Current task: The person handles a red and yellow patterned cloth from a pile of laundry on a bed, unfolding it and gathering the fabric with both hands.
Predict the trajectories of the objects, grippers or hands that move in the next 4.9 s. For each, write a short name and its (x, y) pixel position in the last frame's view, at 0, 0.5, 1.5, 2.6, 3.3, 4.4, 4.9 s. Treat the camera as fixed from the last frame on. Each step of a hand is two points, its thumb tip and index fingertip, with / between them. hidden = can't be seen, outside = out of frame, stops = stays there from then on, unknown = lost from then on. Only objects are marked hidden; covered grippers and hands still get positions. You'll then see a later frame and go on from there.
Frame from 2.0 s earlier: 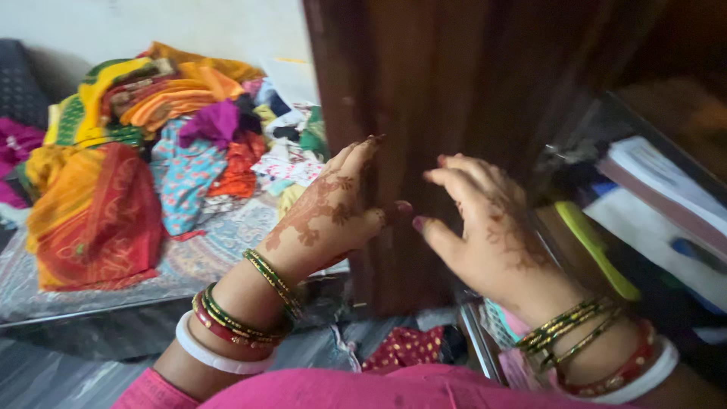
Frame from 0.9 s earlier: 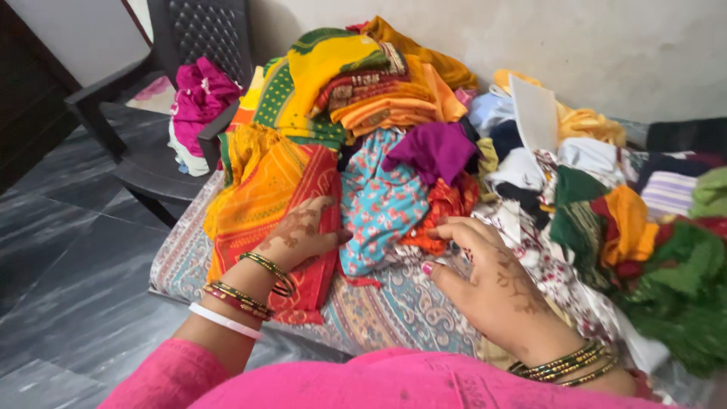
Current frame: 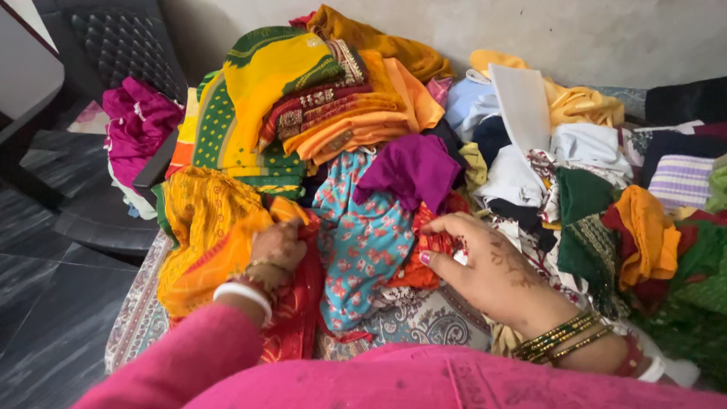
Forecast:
red and yellow patterned cloth: (256, 267) (291, 217) (347, 191) (264, 187) (263, 189) (348, 171) (331, 207)
left hand: (295, 245)/(297, 228) (224, 152)/(229, 132) (266, 74)/(247, 72) (213, 99)/(234, 74) outside (140, 129)/(132, 118) (276, 191)/(273, 135)
right hand: (433, 260)/(429, 232) (392, 244)/(398, 201) (413, 183)/(405, 137) (300, 195)/(310, 118) (450, 234)/(459, 220) (557, 40)/(554, 14) (371, 211)/(362, 204)

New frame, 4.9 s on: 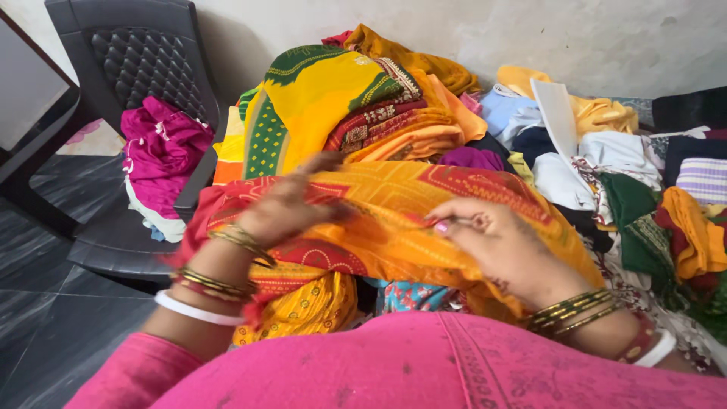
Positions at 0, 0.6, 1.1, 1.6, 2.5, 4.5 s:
red and yellow patterned cloth: (392, 227) (369, 200) (361, 200) (392, 208) (412, 216) (345, 219)
left hand: (343, 215)/(330, 160) (149, 31)/(137, 26) (14, 85)/(3, 75) (214, 137)/(191, 110) (343, 156)/(348, 133) (22, 74)/(17, 51)
right hand: (448, 228)/(433, 222) (533, 202)/(543, 192) (621, 152)/(631, 141) (570, 137)/(566, 128) (568, 156)/(561, 148) (506, 220)/(505, 219)

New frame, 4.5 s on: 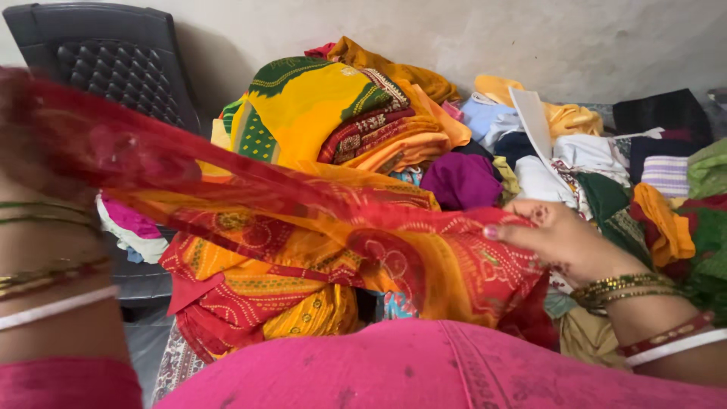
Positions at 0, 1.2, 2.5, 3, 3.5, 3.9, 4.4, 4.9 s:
red and yellow patterned cloth: (341, 239) (303, 240) (415, 275) (341, 251) (331, 279) (365, 290) (347, 295) (264, 242)
left hand: (8, 101)/(3, 78) outside/(4, 82) (442, 223)/(430, 197) outside unknown
right hand: (492, 233)/(491, 232) (526, 221)/(526, 211) (451, 216)/(442, 214) (499, 273)/(501, 271) (484, 205)/(471, 207) (436, 214)/(421, 215) (395, 235)/(387, 233) (402, 226)/(407, 224)

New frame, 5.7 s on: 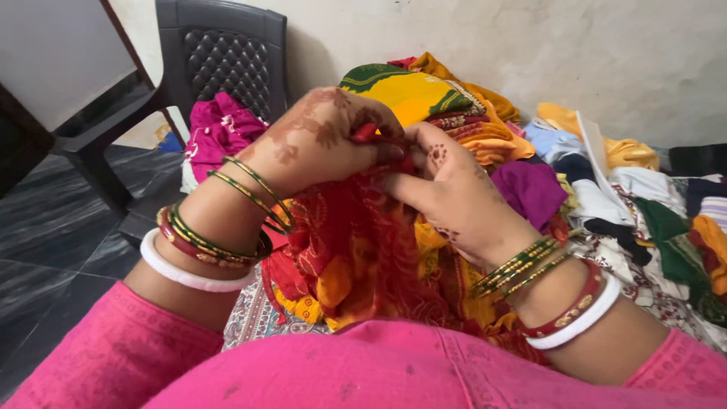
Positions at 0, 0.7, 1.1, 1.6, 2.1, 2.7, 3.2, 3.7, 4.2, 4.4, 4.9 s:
red and yellow patterned cloth: (363, 244) (365, 237) (402, 250) (404, 255) (405, 224) (417, 245) (436, 273) (450, 270) (399, 224) (401, 237) (439, 268)
left hand: (382, 145)/(391, 132) (201, 44)/(184, 41) (425, 129)/(429, 108) (457, 123)/(440, 111) (383, 47)/(372, 35) (376, 95)/(373, 86) (477, 204)/(494, 197) (479, 175)/(472, 163) (278, 25)/(262, 25) (262, 45)/(248, 46) (490, 197)/(506, 174)
right hand: (386, 183)/(381, 152) (490, 226)/(485, 228) (462, 146)/(453, 148) (474, 203)/(473, 199) (516, 239)/(522, 232) (521, 198)/(518, 196) (489, 154)/(488, 149) (498, 190)/(492, 182) (523, 240)/(526, 241) (525, 233)/(526, 235) (493, 185)/(478, 189)

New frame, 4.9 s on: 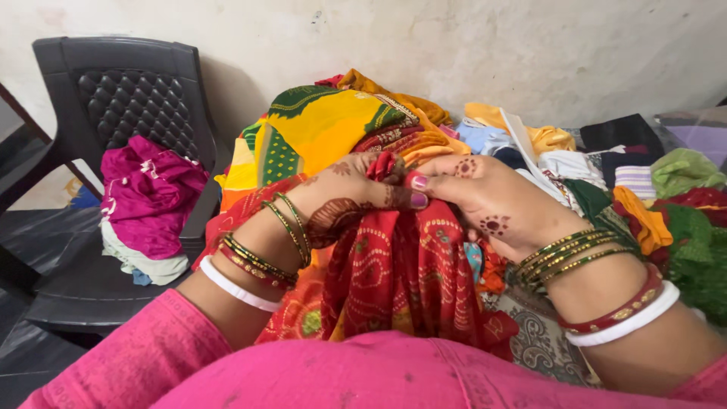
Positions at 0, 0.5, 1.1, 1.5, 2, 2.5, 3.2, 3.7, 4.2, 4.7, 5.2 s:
red and yellow patterned cloth: (386, 273) (343, 234) (381, 266) (374, 253) (319, 248) (386, 276) (334, 250) (351, 262) (366, 257) (324, 237) (370, 261)
left hand: (418, 195)/(430, 169) (226, 62)/(199, 68) (387, 184)/(403, 160) (351, 150)/(352, 149) (180, 83)/(162, 93) (371, 200)/(367, 146) (290, 87)/(284, 82) (283, 102)/(276, 79) (353, 136)/(350, 140) (228, 55)/(213, 66) (370, 145)/(362, 122)
right hand: (420, 182)/(408, 188) (460, 234)/(464, 236) (432, 188)/(424, 195) (434, 209)/(433, 215) (444, 276)/(449, 274) (426, 203)/(418, 205) (425, 299)/(431, 293) (453, 204)/(452, 207) (421, 218)/(427, 215) (430, 291)/(435, 286) (442, 185)/(435, 186)

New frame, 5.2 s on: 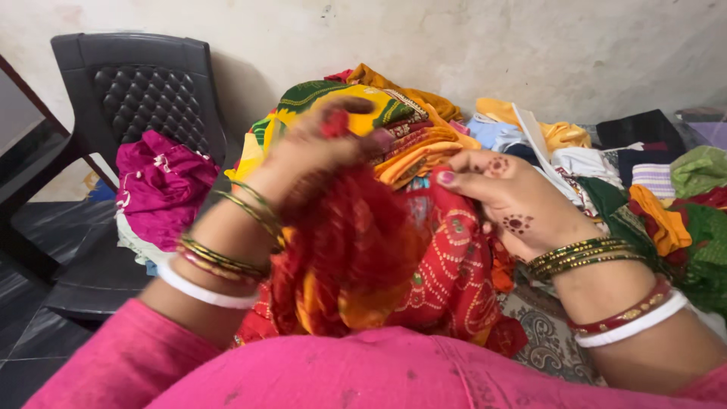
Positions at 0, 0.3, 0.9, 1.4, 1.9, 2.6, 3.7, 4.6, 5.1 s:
red and yellow patterned cloth: (375, 256) (383, 270) (393, 276) (367, 240) (424, 228) (483, 273) (481, 238) (469, 250) (496, 299)
left hand: (376, 139)/(369, 116) (414, 186)/(396, 191) (436, 204)/(441, 206) (348, 72)/(346, 85) (362, 52)/(354, 55) (528, 191)/(536, 195) (501, 63)/(484, 52) (394, 31)/(387, 40) (554, 237)/(572, 200)
right hand: (449, 180)/(442, 181) (427, 197)/(414, 198) (442, 195)/(435, 199) (437, 287)/(441, 283) (549, 239)/(540, 235) (572, 265)/(555, 252) (679, 227)/(662, 221) (593, 289)/(586, 289) (575, 235)/(558, 237)

